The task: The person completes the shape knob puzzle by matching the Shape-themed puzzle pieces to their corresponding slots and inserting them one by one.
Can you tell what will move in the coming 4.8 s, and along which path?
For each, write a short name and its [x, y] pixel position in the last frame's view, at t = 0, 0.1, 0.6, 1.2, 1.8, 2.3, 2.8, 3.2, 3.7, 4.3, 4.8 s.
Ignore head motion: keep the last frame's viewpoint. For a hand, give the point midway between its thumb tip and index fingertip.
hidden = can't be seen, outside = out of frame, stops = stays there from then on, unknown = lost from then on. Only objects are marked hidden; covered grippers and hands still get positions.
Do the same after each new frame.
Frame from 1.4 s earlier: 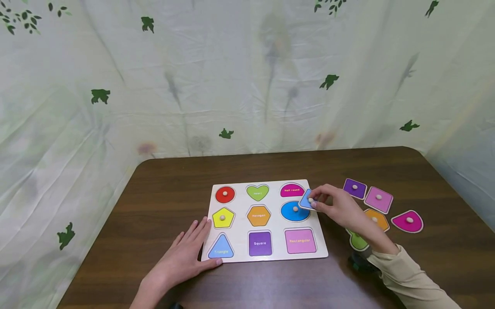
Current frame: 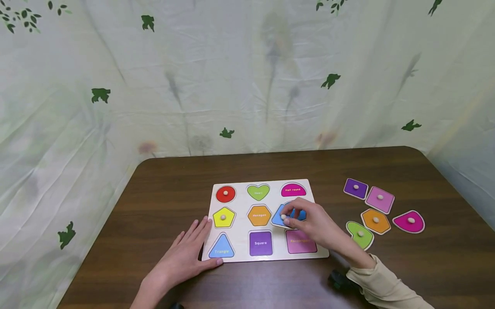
light blue triangle puzzle piece: [282, 217] [279, 218] [261, 225] [242, 232] [226, 240] [220, 246] stops
right hand: [275, 220] [272, 221] [254, 227] [234, 234] [218, 242] [212, 247] [211, 246] [220, 238] [245, 230] [276, 228] [305, 228]

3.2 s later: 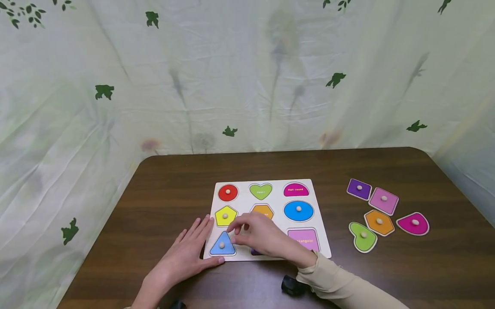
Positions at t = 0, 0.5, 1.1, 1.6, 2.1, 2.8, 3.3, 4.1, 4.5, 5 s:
green heart puzzle piece: [363, 236] [363, 236] [363, 236] [363, 236] [363, 236] [363, 237] [362, 236] [348, 225] [338, 216] [323, 208]
right hand: [222, 237] [247, 230] [278, 228] [307, 229] [337, 230] [355, 236] [353, 237] [340, 226] [329, 217] [315, 210]

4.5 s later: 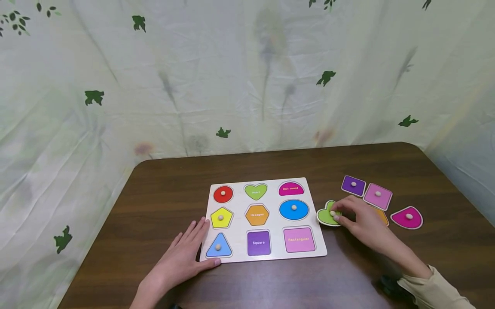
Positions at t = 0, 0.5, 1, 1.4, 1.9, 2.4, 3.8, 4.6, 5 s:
green heart puzzle piece: [332, 214] [317, 206] [301, 198] [289, 192] [274, 186] [263, 185] [256, 191] stops
right hand: [324, 215] [310, 208] [293, 198] [282, 193] [267, 187] [256, 184] [249, 191] [249, 188] [257, 186]

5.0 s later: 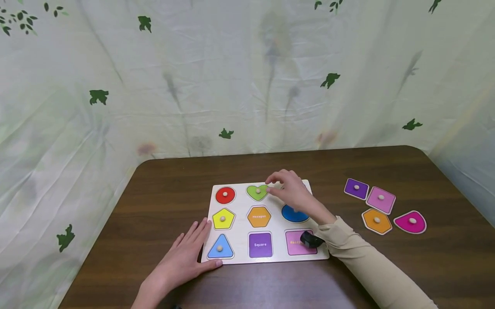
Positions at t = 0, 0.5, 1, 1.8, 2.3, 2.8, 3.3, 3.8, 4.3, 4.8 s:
purple square puzzle piece: [356, 189] [356, 189] [356, 189] [356, 189] [356, 189] [354, 188] [350, 188] [343, 187] [335, 189] [328, 193]
right hand: [259, 187] [277, 188] [303, 186] [338, 186] [350, 186] [346, 188] [343, 189] [336, 188] [329, 189] [320, 194]

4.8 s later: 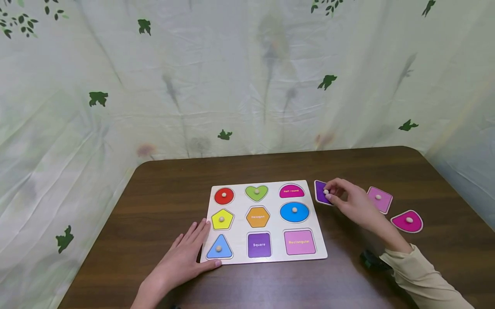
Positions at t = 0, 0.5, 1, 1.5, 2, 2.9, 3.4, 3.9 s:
purple square puzzle piece: [326, 193] [316, 200] [305, 209] [293, 221] [279, 230] [261, 242] stops
right hand: [318, 194] [309, 201] [298, 210] [286, 223] [272, 231] [255, 241] [249, 243] [250, 243]

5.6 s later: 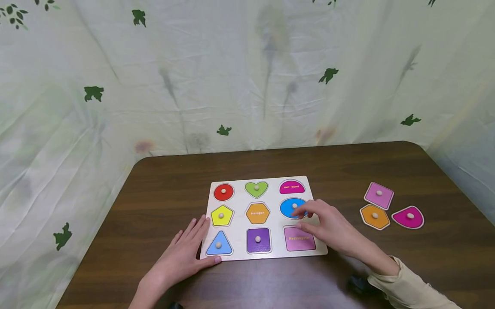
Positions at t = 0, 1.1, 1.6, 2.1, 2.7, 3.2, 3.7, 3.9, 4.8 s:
orange hexagon puzzle piece: [375, 217] [375, 217] [375, 217] [375, 217] [374, 217] [368, 215] [354, 212] [349, 210] [324, 209]
right hand: [287, 221] [331, 213] [347, 212] [363, 213] [366, 218] [360, 216] [346, 213] [341, 212] [316, 210]

